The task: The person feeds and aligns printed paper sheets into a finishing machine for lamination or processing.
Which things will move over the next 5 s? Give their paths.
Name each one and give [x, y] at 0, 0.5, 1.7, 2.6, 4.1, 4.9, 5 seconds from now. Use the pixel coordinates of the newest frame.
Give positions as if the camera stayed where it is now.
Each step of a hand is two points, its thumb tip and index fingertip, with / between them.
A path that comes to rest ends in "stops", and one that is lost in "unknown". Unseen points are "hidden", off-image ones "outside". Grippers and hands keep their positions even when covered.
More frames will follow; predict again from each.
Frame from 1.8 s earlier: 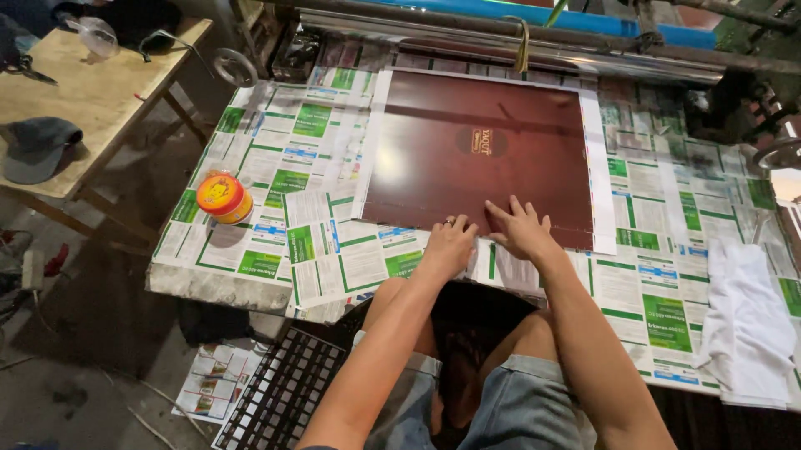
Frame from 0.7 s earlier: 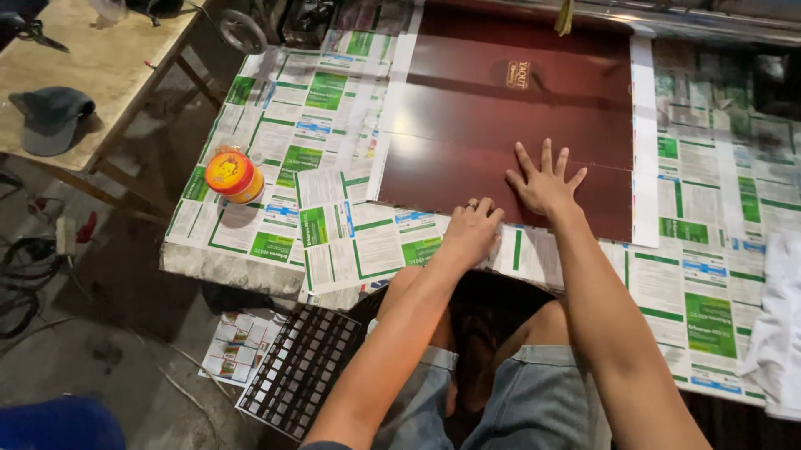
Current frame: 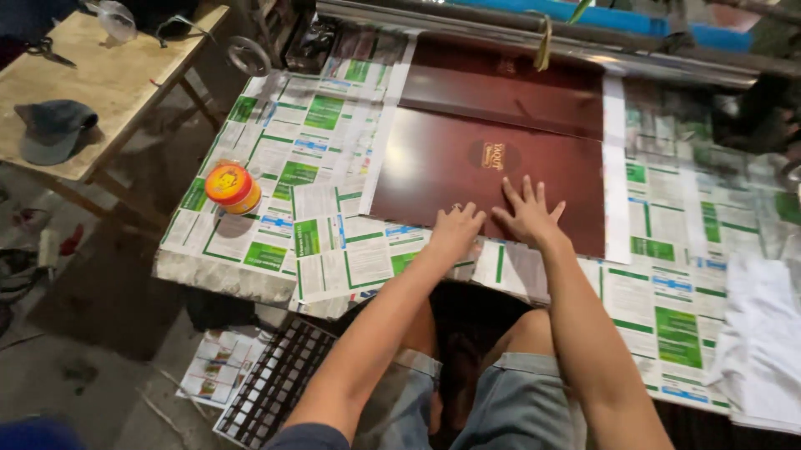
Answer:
maroon printed sheet: [493, 169] [497, 153] [498, 113] [505, 85] hidden hidden hidden
maroon printed sheet: hidden hidden [481, 200] [494, 167] [495, 138] [495, 108] [493, 105]
left hand: [477, 249]/[480, 215] [474, 221]/[481, 209] [477, 247]/[475, 229] [473, 239]/[478, 209] [482, 236]/[485, 224] [477, 232]/[478, 212] [477, 233]/[477, 213]
right hand: [493, 211]/[506, 179] [508, 244]/[502, 205] [490, 198]/[503, 171] [488, 193]/[505, 161] [496, 216]/[501, 192] [494, 184]/[506, 161] [492, 180]/[505, 157]

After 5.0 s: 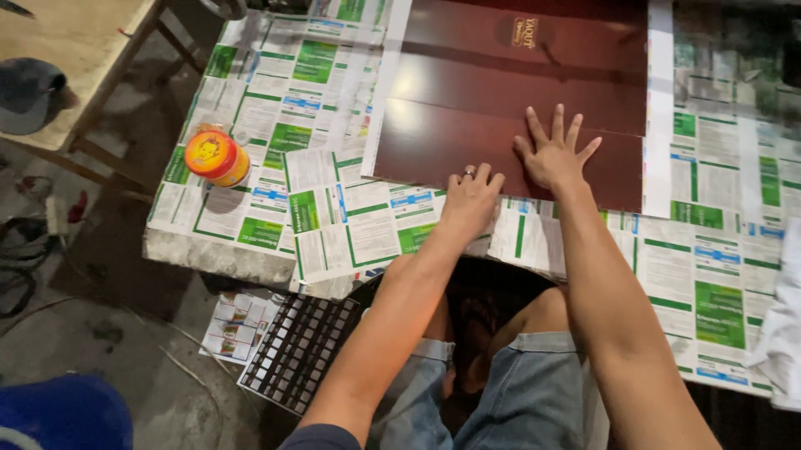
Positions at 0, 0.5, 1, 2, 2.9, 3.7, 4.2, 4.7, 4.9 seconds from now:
maroon printed sheet: [521, 50] [532, 27] [532, 27] hidden hidden hidden hidden hidden hidden
maroon printed sheet: [504, 150] [513, 128] [508, 111] [522, 81] [518, 70] [536, 18] hidden hidden hidden
maroon printed sheet: hidden hidden hidden [506, 159] [506, 159] [525, 105] [515, 95] [522, 77] [518, 76]
left hand: [494, 206]/[495, 183] [485, 193]/[496, 178] [482, 188]/[492, 172] [500, 213]/[500, 191] [496, 209]/[499, 180] [506, 185]/[518, 166] [501, 213]/[498, 198] stops
right hand: [514, 141]/[530, 111] [508, 181]/[527, 140] [529, 218]/[525, 173] [517, 175]/[528, 142] [512, 140]/[528, 109] [561, 178]/[552, 154] [516, 201]/[519, 162] [513, 174]/[524, 142] [511, 168]/[523, 134]

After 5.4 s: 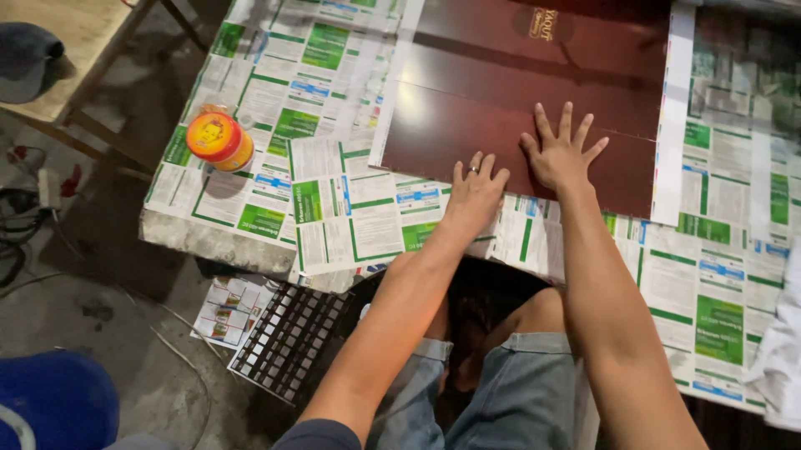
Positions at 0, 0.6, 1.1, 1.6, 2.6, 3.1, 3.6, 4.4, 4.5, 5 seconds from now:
maroon printed sheet: [538, 44] [574, 3] [574, 3] hidden hidden hidden hidden hidden hidden hidden
maroon printed sheet: [516, 148] [530, 116] [544, 87] [539, 87] [546, 49] [565, 17] [565, 17] hidden hidden hidden
maroon printed sheet: hidden hidden [520, 164] [520, 164] [520, 164] [528, 125] [545, 98] [549, 78] [549, 72] [549, 57]
left hand: [499, 202]/[503, 173] [505, 182]/[505, 164] [515, 222]/[518, 193] [513, 219]/[514, 197] [501, 196]/[505, 174] [504, 193]/[505, 168] [530, 199]/[544, 179] [510, 226]/[512, 200] [511, 225]/[512, 198] [510, 205]/[514, 180]
right hand: [522, 138]/[539, 107] [533, 211]/[539, 158] [551, 177]/[547, 152] [525, 196]/[536, 164] [529, 149]/[546, 117] [522, 170]/[542, 133] [572, 178]/[567, 154] [531, 188]/[547, 155] [531, 184]/[546, 152] [532, 160]/[548, 125]

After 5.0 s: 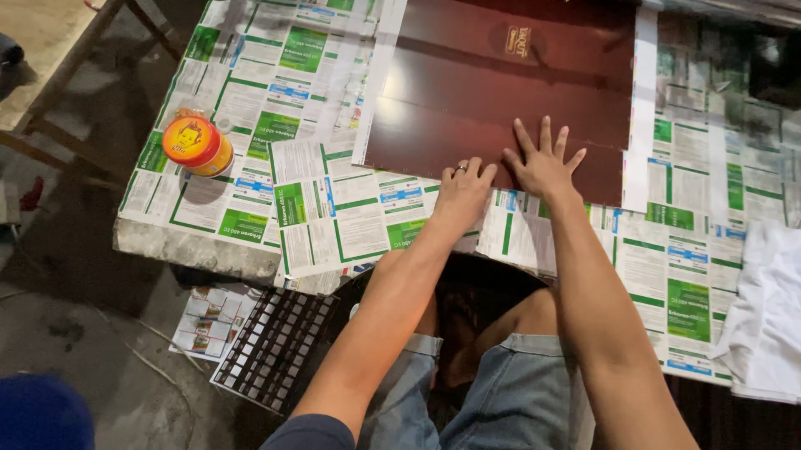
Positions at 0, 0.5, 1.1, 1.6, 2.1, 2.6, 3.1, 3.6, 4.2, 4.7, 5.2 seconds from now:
maroon printed sheet: [514, 56] [526, 40] outside hidden hidden hidden hidden hidden hidden hidden hidden
maroon printed sheet: [493, 150] [502, 128] [517, 88] [518, 83] [520, 65] [520, 56] [519, 44] [528, 6] hidden hidden hidden
maroon printed sheet: hidden hidden [496, 161] [496, 161] [496, 161] [496, 161] [496, 161] [507, 96] [510, 79] [512, 68] [514, 60]
left hand: [485, 196]/[488, 172] [477, 182]/[484, 165] [511, 193]/[510, 176] [500, 208]/[498, 195] [485, 198]/[490, 169] [482, 191]/[489, 161] [480, 185]/[484, 156] [489, 170]/[494, 152] [482, 199]/[481, 186] [481, 197]/[482, 181] [479, 191]/[481, 173]
right hand: [504, 153]/[517, 121] [506, 151]/[525, 117] [546, 161]/[534, 137] [512, 188]/[517, 156] [505, 168]/[516, 138] [505, 149]/[520, 118] [501, 140]/[519, 109] [528, 179]/[522, 147] [507, 186]/[511, 148] [503, 169]/[514, 138] [502, 149]/[516, 119]

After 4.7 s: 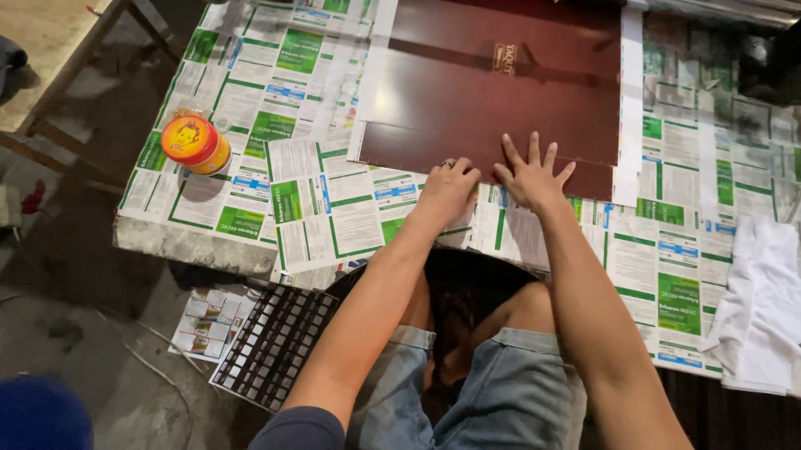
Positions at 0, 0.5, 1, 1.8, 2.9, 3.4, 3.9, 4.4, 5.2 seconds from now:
maroon printed sheet: [502, 69] [504, 62] [509, 48] [527, 1] hidden hidden hidden hidden hidden
maroon printed sheet: [486, 160] [486, 160] [486, 160] [508, 101] [503, 70] [499, 60] [517, 19] [517, 19] hidden
maroon printed sheet: hidden hidden hidden [485, 159] [485, 159] [485, 159] [491, 127] [507, 91] [504, 81]
left hand: [475, 194]/[474, 179] [472, 188]/[473, 171] [471, 184]/[473, 157] [482, 231]/[488, 190] [479, 218]/[481, 190] [474, 209]/[477, 177] [477, 201]/[475, 179] [479, 230]/[483, 191] [478, 228]/[482, 196]
right hand: [496, 167]/[505, 137] [494, 147]/[507, 118] [491, 143]/[510, 111] [544, 166]/[535, 143] [493, 164]/[504, 132] [492, 145]/[504, 116] [491, 219]/[498, 168] [548, 165]/[536, 142] [499, 177]/[510, 146]

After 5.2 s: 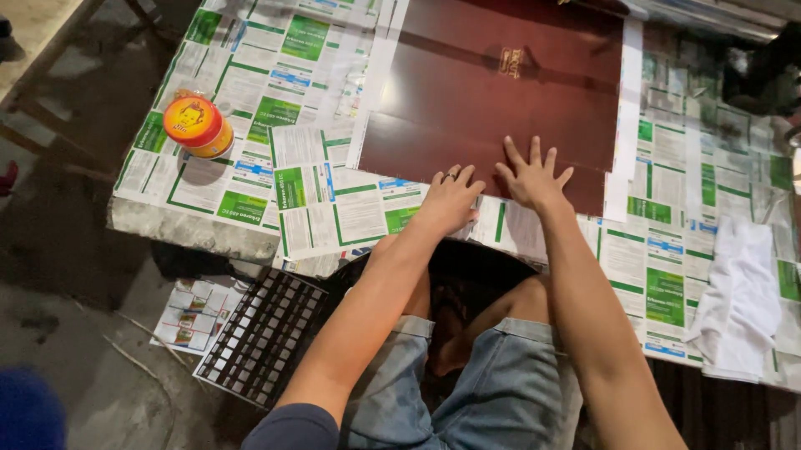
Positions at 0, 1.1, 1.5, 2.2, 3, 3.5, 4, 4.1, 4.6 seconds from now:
maroon printed sheet: [508, 70] [558, 24] [558, 24] hidden hidden hidden hidden hidden hidden
maroon printed sheet: [482, 162] [503, 128] [517, 118] [520, 101] [521, 62] [522, 43] [575, 15] stops
maroon printed sheet: hidden hidden [492, 182] [492, 182] [492, 182] [492, 182] [499, 123] [501, 117] [509, 90]
left hand: [475, 216]/[480, 185] [466, 200]/[470, 164] [467, 190]/[484, 170] [478, 221]/[483, 198] [477, 207]/[485, 172] [475, 200]/[479, 175] [475, 194]/[489, 179] [484, 191]/[497, 177] [481, 225]/[486, 185]
right hand: [497, 167]/[508, 138] [488, 157]/[508, 123] [506, 204]/[503, 162] [491, 196]/[498, 160] [494, 152]/[506, 125] [488, 136]/[507, 107] [501, 220]/[498, 168] [509, 195]/[503, 164] [518, 188]/[513, 155]

